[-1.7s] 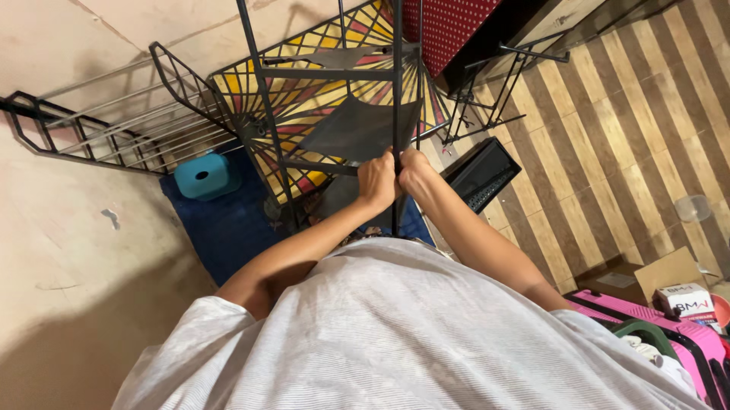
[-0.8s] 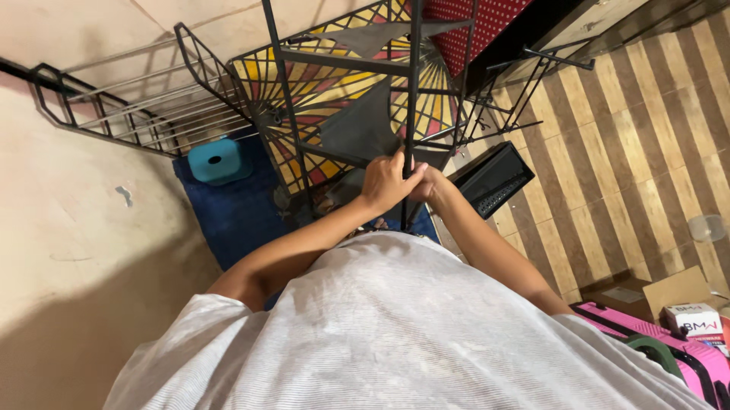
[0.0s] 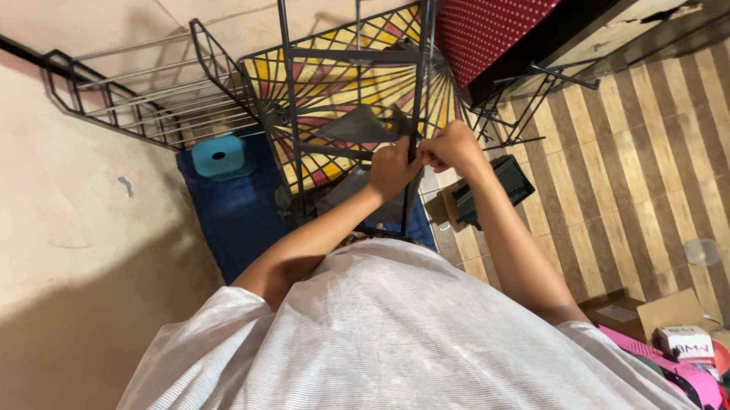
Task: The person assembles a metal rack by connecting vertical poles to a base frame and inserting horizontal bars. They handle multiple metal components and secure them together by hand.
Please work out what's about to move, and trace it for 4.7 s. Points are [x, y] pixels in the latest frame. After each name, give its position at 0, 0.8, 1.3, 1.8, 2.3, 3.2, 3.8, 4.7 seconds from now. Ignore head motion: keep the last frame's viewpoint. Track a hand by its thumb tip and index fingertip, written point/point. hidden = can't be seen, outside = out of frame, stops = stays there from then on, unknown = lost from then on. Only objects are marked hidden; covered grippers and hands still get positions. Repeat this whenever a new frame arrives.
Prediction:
black metal rack frame: [356, 114] [348, 115] [327, 104] [329, 96] [338, 99] [357, 111] [390, 130] [484, 128]
thin black metal rod: [439, 134] [544, 119] [428, 77] [384, 78] [403, 72] [396, 97] [492, 130] [549, 231]
dark gray fabric shelf panel: [359, 125] [333, 130] [311, 133] [297, 128] [286, 120] [307, 160] [341, 191] [483, 175]
dark gray fabric shelf panel: [365, 55] [362, 57] [351, 42] [344, 43] [367, 20] [360, 43] [371, 65] [490, 70]
left hand: [422, 152]/[409, 148] [410, 126]/[402, 130] [366, 140]/[350, 148] [352, 158]/[346, 154] [371, 138]/[363, 138] [313, 110]/[296, 103] [341, 139]/[348, 129] [447, 154]/[452, 152]
right hand: [422, 146]/[428, 156] [690, 119]/[666, 100] [412, 48]/[433, 24] [393, 55]/[391, 42] [424, 33]/[432, 14] [427, 39]/[420, 21] [541, 106]/[529, 119] [524, 249]/[523, 240]

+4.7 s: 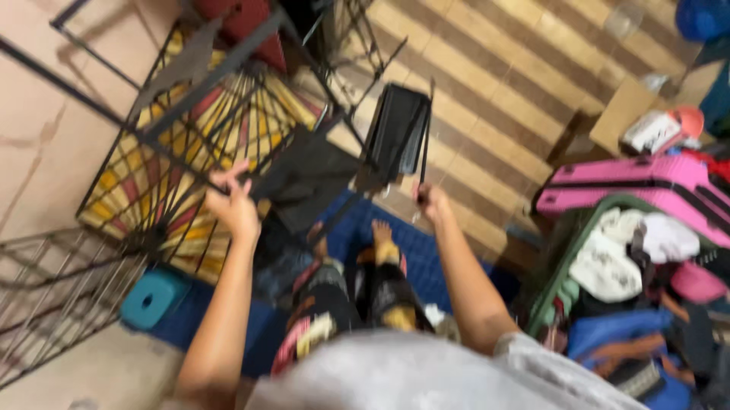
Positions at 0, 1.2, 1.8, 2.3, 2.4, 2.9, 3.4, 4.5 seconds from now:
black metal rack frame: [245, 125] [286, 105] [246, 112] [127, 188] [92, 198] [67, 161] [8, 190] [151, 177]
thin black metal rod: [427, 142] [402, 131] hidden hidden hidden hidden hidden hidden
dark gray fabric shelf panel: [291, 169] [322, 121] [244, 205] [242, 283] [230, 287] [180, 264] [173, 228] [115, 255]
dark gray fabric shelf panel: [182, 68] [270, 117] [147, 123] [92, 268] [60, 277] [24, 211] outside [25, 186]
left hand: [235, 179]/[232, 179] [269, 142]/[265, 142] [272, 149]/[261, 139] [232, 213]/[245, 205] [220, 219]/[237, 211] [145, 185]/[166, 187] [124, 109]/[119, 94] outside/[46, 232]
right hand: [417, 177]/[412, 169] [414, 127]/[414, 124] [278, 173]/[265, 140] [190, 230]/[195, 209] [170, 243]/[168, 219] [131, 199]/[134, 178] [91, 207]/[93, 178] [115, 153]/[123, 134]

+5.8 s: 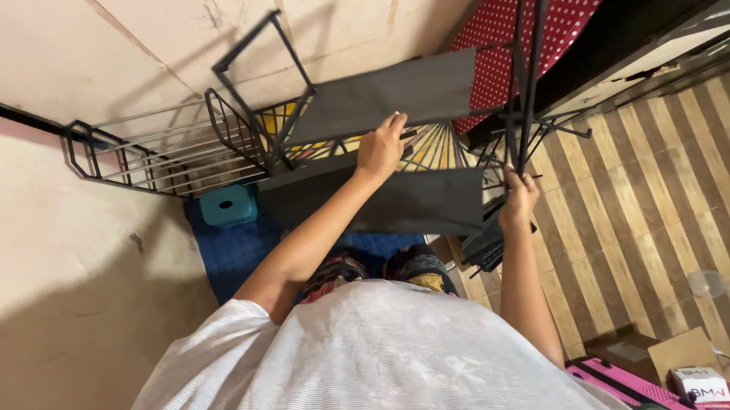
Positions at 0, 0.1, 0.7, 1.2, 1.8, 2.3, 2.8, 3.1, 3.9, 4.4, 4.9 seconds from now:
black metal rack frame: [394, 142] [394, 134] [356, 135] [348, 133] [356, 133] stops
dark gray fabric shelf panel: [308, 188] [306, 193] [332, 186] [331, 190] [378, 195] [401, 207] [466, 228] [507, 255] [598, 287] [635, 295] [661, 307]
thin black metal rod: [336, 167] [334, 164] [339, 178] [337, 190] [343, 193] [385, 178] [471, 206] [510, 231] [464, 247] [471, 247] [460, 245]
dark gray fabric shelf panel: [388, 97] [383, 98] [350, 124] [344, 133] [360, 122] stops
left hand: [400, 139]/[403, 115] [401, 144]/[405, 120] [391, 165]/[395, 144] [384, 174]/[386, 153] [397, 146]/[378, 150] [401, 129]/[413, 131] [427, 215]/[446, 202] [405, 248]/[412, 243] [373, 247]/[372, 246] [396, 242]/[393, 242] [398, 241]/[393, 239]
right hand: [510, 168]/[508, 168] [499, 166]/[497, 165] [443, 164]/[443, 161] [437, 144]/[434, 144] [402, 199]/[416, 154] [417, 171]/[422, 152] [523, 201]/[535, 190] [567, 243]/[612, 225] [697, 281]/[709, 271] [728, 296]/outside outside

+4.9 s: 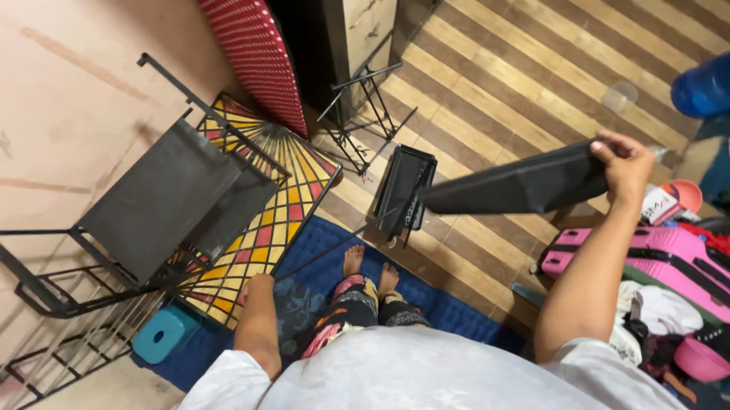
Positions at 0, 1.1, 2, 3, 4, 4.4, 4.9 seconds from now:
black metal rack frame: [171, 205] [171, 205] [171, 205] [171, 205] [238, 171] [243, 170] [246, 177]
dark gray fabric shelf panel: [519, 184] [459, 196] [417, 210] [357, 180] stops
thin black metal rod: [336, 244] [429, 201] [399, 209] hidden hidden hidden hidden
dark gray fabric shelf panel: [157, 196] [157, 196] [157, 196] [157, 196] [213, 190] [216, 190] [213, 195]
left hand: [270, 290]/[267, 289] [425, 229]/[433, 236] [394, 253]/[394, 259] [298, 263]/[294, 256] [193, 284]/[167, 274] [194, 286]/[181, 277] [199, 286]/[186, 279]
right hand: [590, 148]/[597, 134] [429, 242]/[425, 228] [401, 259]/[396, 249] [322, 256]/[316, 252] [189, 289]/[176, 284] [195, 282]/[190, 284] [196, 287]/[186, 289]

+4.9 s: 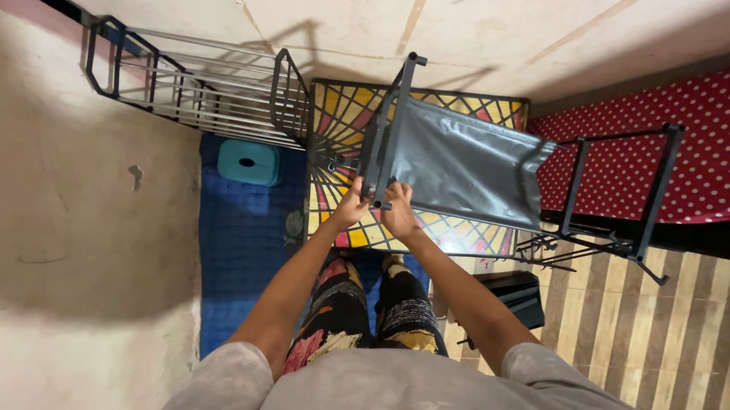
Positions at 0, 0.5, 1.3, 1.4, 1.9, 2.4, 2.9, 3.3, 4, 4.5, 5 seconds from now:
black metal rack frame: [485, 177] [474, 165] [481, 143] [480, 145] [482, 140] [480, 158] [479, 184] [454, 194] [454, 205] [446, 202] [435, 198]
dark gray fabric shelf panel: [468, 165] [492, 144] [514, 124] [511, 126] [524, 113] [485, 134] [456, 157] [455, 141] [475, 174] [474, 160] [450, 165]
left hand: [370, 199]/[371, 184] [438, 201]/[434, 197] [519, 185]/[511, 178] [517, 183]/[510, 178] [516, 178]/[502, 178] [445, 176]/[434, 183] [369, 193]/[370, 188] [351, 226]/[352, 198] [385, 127]/[392, 116] [383, 131]/[389, 114] [312, 170]/[321, 172]
right hand: [379, 205]/[374, 198] [454, 199]/[470, 181] [532, 159]/[519, 156] [528, 155]/[516, 153] [522, 152]/[514, 153] [470, 160]/[466, 156] [398, 186]/[391, 183] [417, 191]/[425, 185] [399, 126]/[393, 113] [396, 129]/[390, 117] [390, 146]/[385, 133]

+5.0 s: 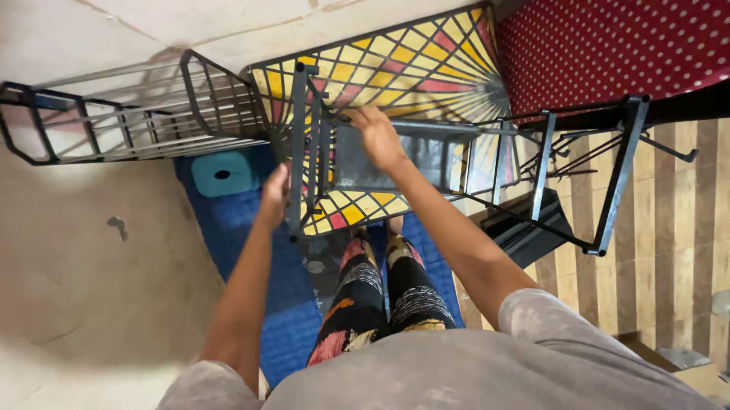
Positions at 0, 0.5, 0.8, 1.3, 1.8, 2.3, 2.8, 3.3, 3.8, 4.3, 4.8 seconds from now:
black metal rack frame: [428, 165] [419, 152] stops
dark gray fabric shelf panel: [433, 131] [400, 140] [443, 141] [456, 168] [481, 213] [534, 287] [555, 326] [478, 267] [556, 300] [547, 278] [563, 266]
pair of black metal rods: hidden hidden [457, 132] [478, 168] [499, 209] [648, 339] outside outside hidden hidden hidden
left hand: [284, 166]/[297, 165] [377, 202]/[375, 198] [395, 157]/[386, 149] [437, 166]/[462, 177] [456, 216]/[476, 241] [479, 284]/[487, 262] [495, 281]/[500, 275] [481, 279]/[489, 250] [566, 306]/[560, 298] [526, 278]/[536, 254] [549, 278]/[567, 267]
right hand: [359, 126]/[350, 112] [414, 110]/[413, 102] [489, 100]/[485, 91] [563, 104]/[553, 103] [603, 146]/[607, 138] [714, 337]/[703, 321] outside outside [622, 354]/[630, 349] [529, 315]/[533, 304] [516, 314]/[521, 300]

